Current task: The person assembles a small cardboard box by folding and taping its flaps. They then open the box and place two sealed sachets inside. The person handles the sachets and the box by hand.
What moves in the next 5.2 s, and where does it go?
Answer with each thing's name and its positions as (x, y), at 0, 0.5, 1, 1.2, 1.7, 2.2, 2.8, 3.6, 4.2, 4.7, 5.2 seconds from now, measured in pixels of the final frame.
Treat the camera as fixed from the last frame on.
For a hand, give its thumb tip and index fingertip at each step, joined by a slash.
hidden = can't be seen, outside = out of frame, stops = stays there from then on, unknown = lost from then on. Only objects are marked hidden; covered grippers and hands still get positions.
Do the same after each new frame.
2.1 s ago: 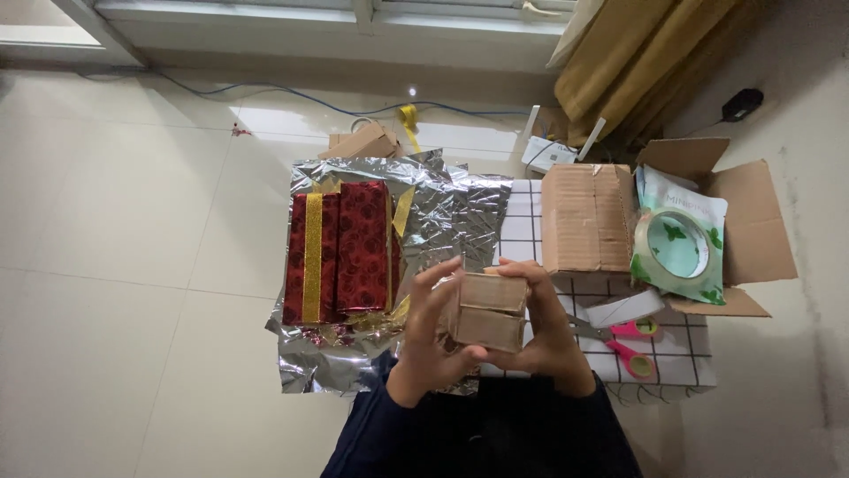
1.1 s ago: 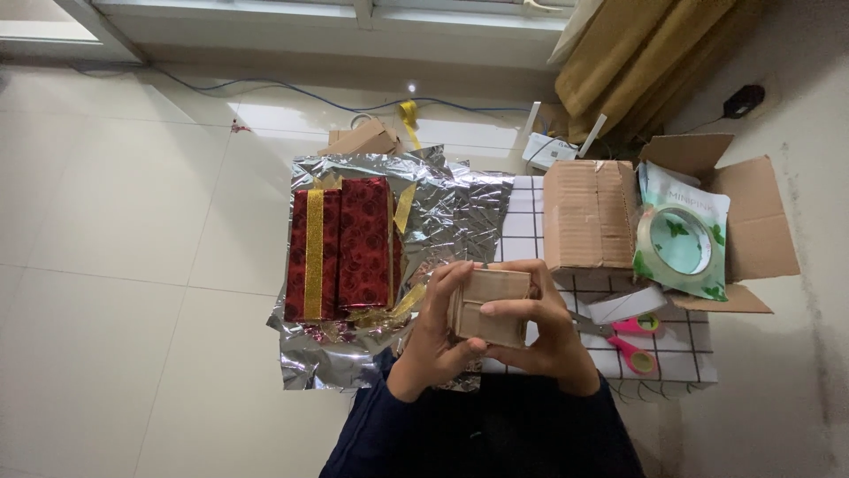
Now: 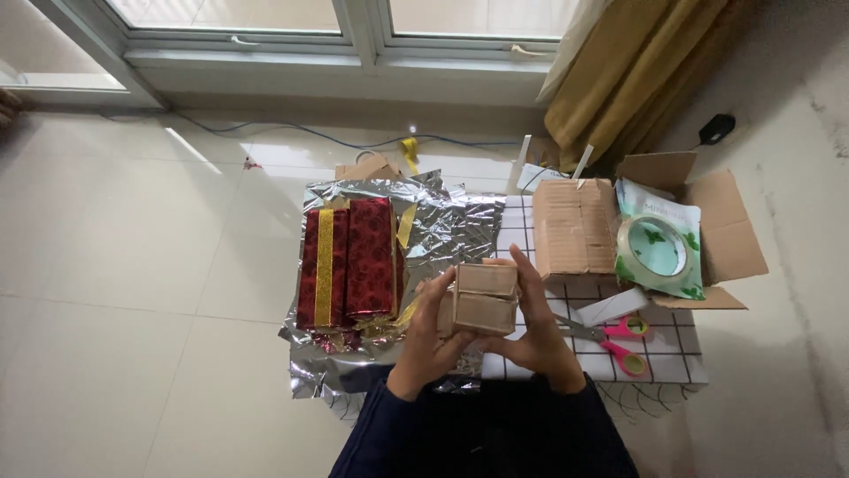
small tall cardboard box: (483, 300) (481, 272) (484, 264) (484, 265) (484, 291) (483, 267) (476, 281) (467, 293) (504, 303) (497, 299) (499, 308)
left hand: (479, 336)/(451, 270) (479, 303)/(452, 242) (448, 287)/(451, 234) (449, 291)/(453, 235) (439, 312)/(454, 244) (478, 298)/(464, 250) (473, 281)/(455, 246) (475, 272)/(454, 224) (487, 344)/(490, 284) (492, 336)/(476, 272) (496, 341)/(483, 271)
right hand: (473, 347)/(518, 248) (471, 312)/(505, 242) (471, 308)/(505, 238) (470, 309)/(510, 236) (468, 326)/(505, 245) (481, 312)/(498, 257) (487, 298)/(480, 266) (473, 334)/(483, 275) (533, 288)/(519, 255) (537, 314)/(525, 272) (520, 269)/(511, 271)

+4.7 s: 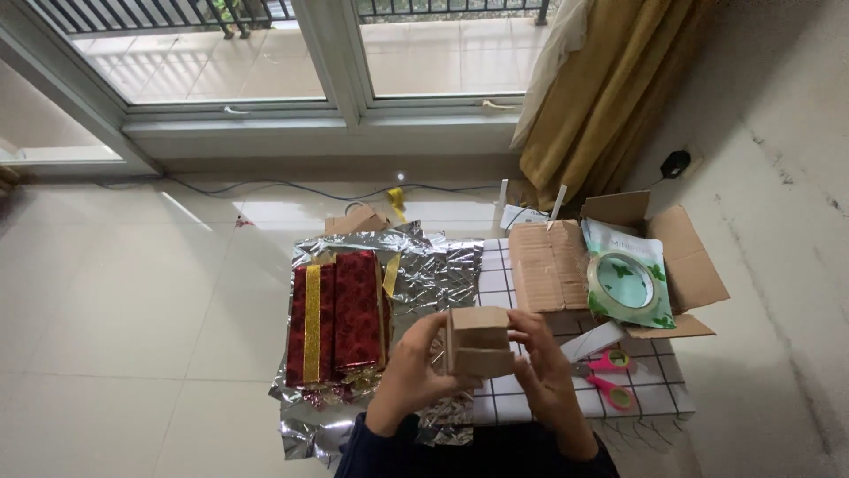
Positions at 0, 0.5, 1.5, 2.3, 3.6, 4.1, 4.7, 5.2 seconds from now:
small tall cardboard box: (479, 344) (481, 353) (479, 332) (480, 331) (474, 327) (473, 317) (478, 318) (479, 327)
left hand: (478, 380)/(459, 318) (482, 386)/(464, 317) (480, 365)/(467, 362) (485, 362)/(461, 294) (467, 359)/(438, 324) (469, 355)/(440, 315) (491, 357)/(418, 294) (484, 356)/(416, 297)
right hand: (516, 356)/(502, 316) (496, 314)/(488, 317) (490, 285)/(490, 290) (478, 366)/(489, 290) (517, 348)/(515, 324) (520, 342)/(511, 313) (510, 350)/(530, 308) (513, 362)/(530, 313)

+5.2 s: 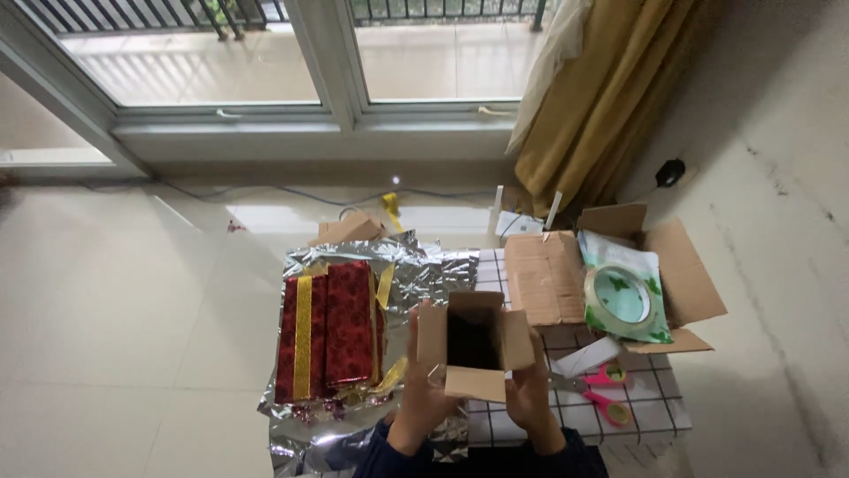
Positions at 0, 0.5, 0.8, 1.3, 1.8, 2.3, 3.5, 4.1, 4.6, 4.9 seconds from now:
roll of clear tape: (620, 296) (620, 296) (620, 296) (620, 296) (627, 293) (622, 296) (530, 271) (531, 281) (538, 279) (541, 278)
left hand: (479, 373)/(409, 312) (490, 462)/(403, 387) outside/(515, 399) (650, 374)/(594, 286) (635, 330)/(577, 257) (605, 308)/(562, 257) (543, 324)/(495, 277) (520, 307)/(480, 277) (516, 304)/(490, 272) (545, 315)/(493, 275)
right hand: (508, 378)/(526, 327) (524, 402)/(531, 329) (584, 437)/(592, 348) (683, 352)/(715, 307) (642, 302)/(649, 269) (642, 290)/(645, 268) (564, 257)/(560, 256) (554, 268)/(562, 271) (564, 260)/(556, 231) (551, 267)/(557, 236)

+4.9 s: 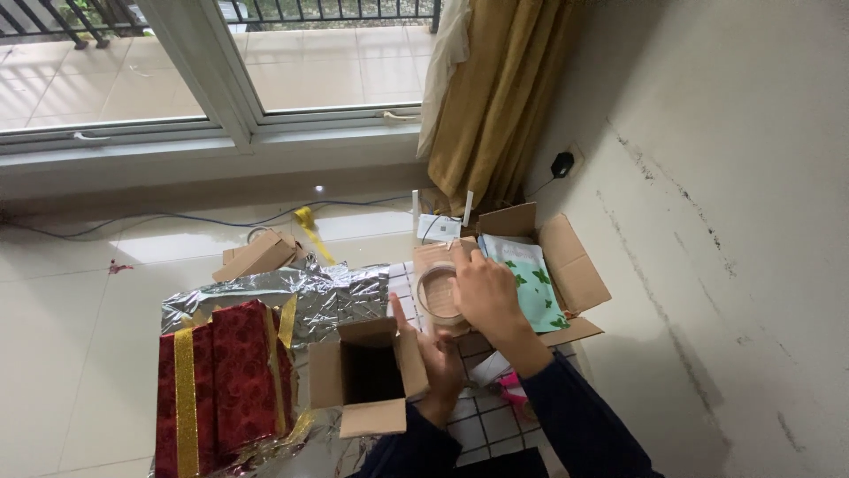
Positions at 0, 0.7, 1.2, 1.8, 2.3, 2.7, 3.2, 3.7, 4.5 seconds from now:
mint green leaf-print sachet: (529, 283) (522, 290) (533, 295) (549, 298) (567, 305) (562, 308) (528, 325) (369, 370) (347, 370)
left hand: (444, 339)/(392, 301) (554, 338)/(507, 276) (517, 317)/(502, 273) (525, 323)/(487, 274) (529, 346)/(553, 320) (557, 365)/(561, 321) (520, 403)/(514, 346) (370, 418)/(324, 367) (329, 379)/(302, 331)
right hand: (455, 280)/(456, 248) (533, 291)/(544, 279) (529, 301)/(561, 259) (570, 304)/(570, 283) (542, 329)/(557, 319) (573, 336)/(554, 346) (525, 351)/(527, 378) (386, 375)/(380, 361) (376, 374)/(370, 359)

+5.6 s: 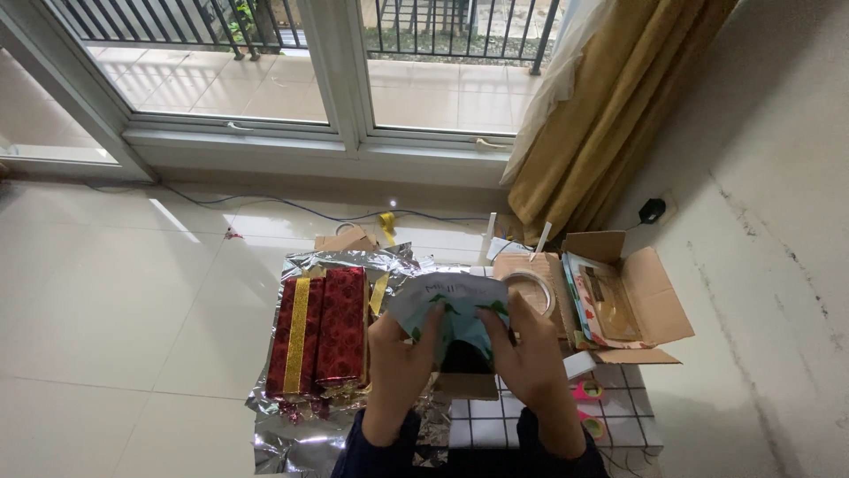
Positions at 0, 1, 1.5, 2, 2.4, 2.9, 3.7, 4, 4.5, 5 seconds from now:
mint green leaf-print sachet: (451, 311) (427, 289) (485, 291) (482, 282) (478, 281) (479, 294) (483, 318) (480, 325) (485, 318) (475, 339)
left hand: (439, 309)/(435, 309) (426, 319)/(418, 308) (454, 325)/(451, 276) (435, 317)/(410, 290) (425, 307)/(426, 305) (431, 312)/(427, 321) (445, 327)/(451, 313) (447, 334)/(450, 324) (446, 336)/(455, 319) (448, 344)/(450, 317)
right hand: (483, 313)/(486, 311) (463, 321)/(481, 275) (473, 329)/(467, 280) (479, 313)/(485, 302) (474, 312)/(478, 302) (472, 313)/(478, 299) (473, 325)/(488, 287) (470, 339)/(482, 294) (470, 328)/(495, 282) (480, 343)/(483, 319)

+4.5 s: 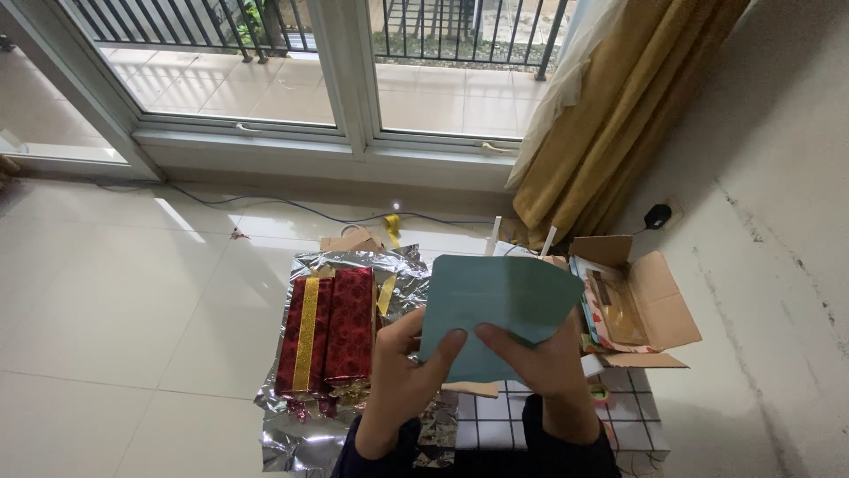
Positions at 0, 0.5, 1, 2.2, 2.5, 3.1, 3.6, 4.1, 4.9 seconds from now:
mint green leaf-print sachet: (496, 316) (486, 338) (481, 357) (514, 399) (463, 368) (463, 344) (485, 307) (473, 296) (476, 310)
left hand: (459, 332)/(467, 317) (460, 341)/(462, 315) (461, 343)/(443, 366) (487, 379)/(486, 364) (454, 378)/(459, 349) (436, 337)/(454, 339) (449, 324)/(447, 324) (462, 322)/(449, 331) (460, 330)/(446, 276)
right hand: (482, 326)/(506, 281) (490, 342)/(493, 319) (487, 347)/(484, 323) (521, 348)/(504, 323) (499, 341)/(519, 341) (516, 306)/(512, 320) (526, 311)/(529, 314) (501, 309)/(518, 322) (485, 323)/(501, 312)

